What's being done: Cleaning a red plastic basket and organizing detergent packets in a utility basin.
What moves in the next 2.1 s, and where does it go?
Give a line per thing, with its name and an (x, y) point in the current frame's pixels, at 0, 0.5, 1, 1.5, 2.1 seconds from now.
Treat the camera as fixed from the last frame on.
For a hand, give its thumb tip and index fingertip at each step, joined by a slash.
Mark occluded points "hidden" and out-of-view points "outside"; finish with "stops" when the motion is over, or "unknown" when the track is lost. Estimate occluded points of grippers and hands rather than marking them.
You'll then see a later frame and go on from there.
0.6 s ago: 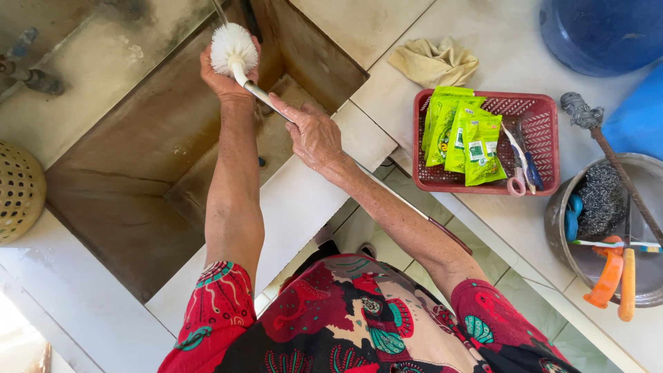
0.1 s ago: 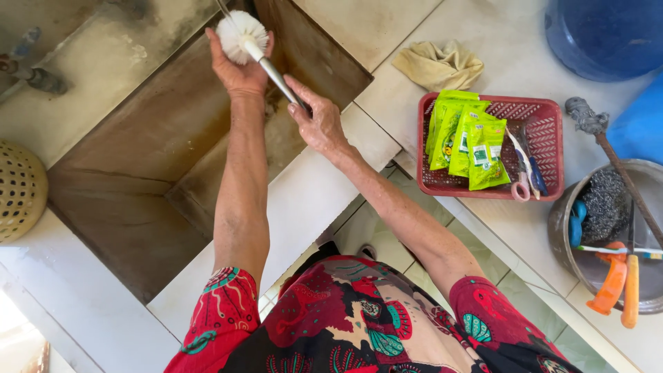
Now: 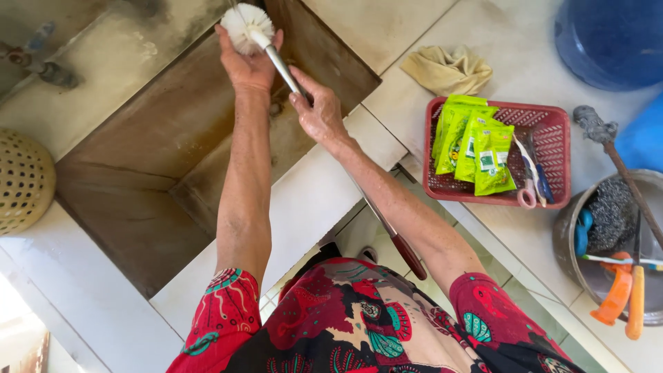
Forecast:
white toilet brush with long metal handle: (286, 75) (282, 50) (282, 66) (273, 25) (175, 33)
left hand: (214, 27)/(237, 16) (231, 8)/(243, 0) outside outside (140, 17)/(157, 11)
right hand: (291, 96)/(291, 66) (283, 53)/(284, 73) (263, 29)/(272, 61) outside (163, 14)/(182, 49)

